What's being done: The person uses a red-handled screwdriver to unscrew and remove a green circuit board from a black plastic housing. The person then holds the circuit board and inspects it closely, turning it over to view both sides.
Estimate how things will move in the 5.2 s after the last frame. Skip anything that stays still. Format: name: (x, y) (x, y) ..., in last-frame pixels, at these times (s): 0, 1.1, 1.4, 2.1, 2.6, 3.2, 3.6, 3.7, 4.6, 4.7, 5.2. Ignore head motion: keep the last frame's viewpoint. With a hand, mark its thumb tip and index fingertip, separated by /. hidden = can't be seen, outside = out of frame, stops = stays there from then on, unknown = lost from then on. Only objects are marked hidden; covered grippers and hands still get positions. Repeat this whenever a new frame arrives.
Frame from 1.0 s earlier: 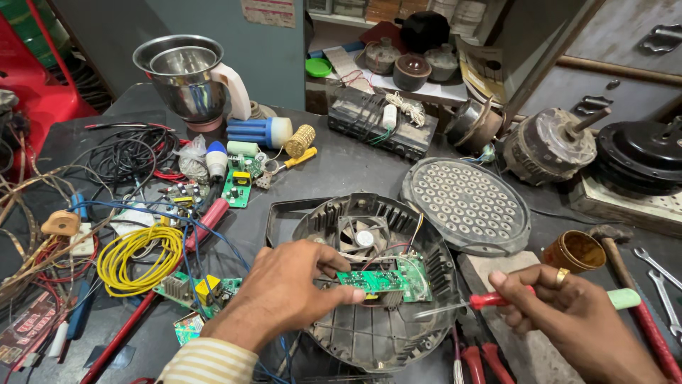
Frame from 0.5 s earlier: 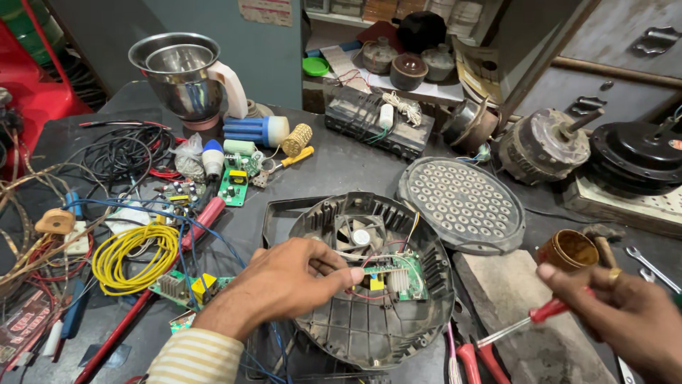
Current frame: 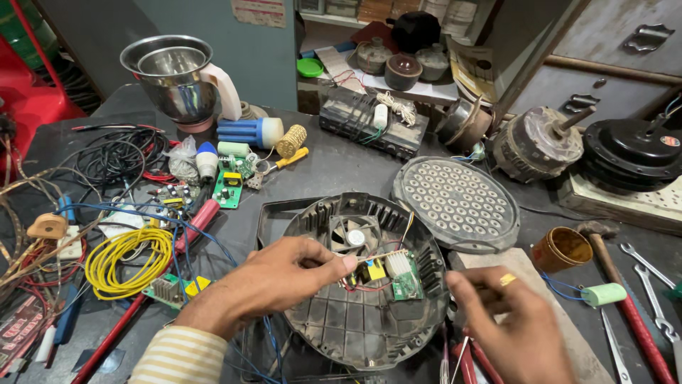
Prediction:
green circuit board with yellow transformer and heatsink: (378, 267) (377, 295) (380, 291) (398, 281) (399, 275) (400, 276) (398, 284) (396, 284) (395, 289) (396, 290) (400, 297)
left hand: (352, 263)/(327, 274) (347, 315)/(344, 278) (355, 311)/(345, 268) (371, 284)/(352, 267) (378, 278)/(349, 263) (384, 299)/(352, 259) (396, 310)/(359, 255) (394, 310)/(360, 263) (381, 308)/(376, 274) (377, 307)/(379, 274) (378, 308)/(384, 278)
right hand: (457, 284)/(461, 281) (401, 320)/(408, 285) (408, 311)/(416, 295) (434, 271)/(432, 309) (413, 291)/(419, 298) (409, 296)/(424, 286) (411, 307)/(434, 263) (410, 311)/(436, 259) (410, 315)/(436, 264) (407, 314)/(437, 267) (406, 321)/(438, 284)

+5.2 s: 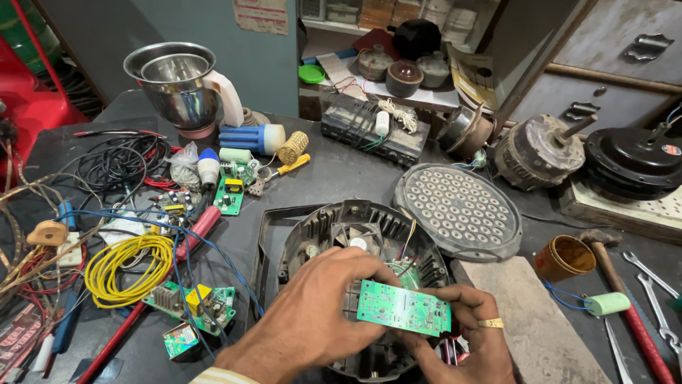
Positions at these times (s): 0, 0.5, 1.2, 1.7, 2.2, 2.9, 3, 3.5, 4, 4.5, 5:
green circuit board with yellow transformer and heatsink: (403, 308) (409, 291) (425, 271) (426, 272) (416, 271) (422, 260) (423, 260) (411, 268) (414, 271) (391, 296) (381, 313)
left hand: (381, 320)/(388, 289) (395, 315)/(394, 287) (402, 300)/(383, 264) (414, 281)/(392, 262) (412, 280)/(383, 252) (421, 287)/(383, 245) (421, 288)/(382, 244) (411, 283)/(382, 249) (408, 282)/(384, 250) (334, 238)/(304, 209) (351, 237)/(328, 219)
right hand: (408, 333)/(441, 294) (410, 329)/(434, 291) (441, 291)/(436, 298) (431, 300)/(443, 295) (442, 295)/(429, 297) (457, 277)/(430, 289) (458, 275)/(428, 290) (436, 291)/(430, 293) (430, 300)/(428, 288) (408, 332)/(421, 290) (396, 343)/(406, 292)

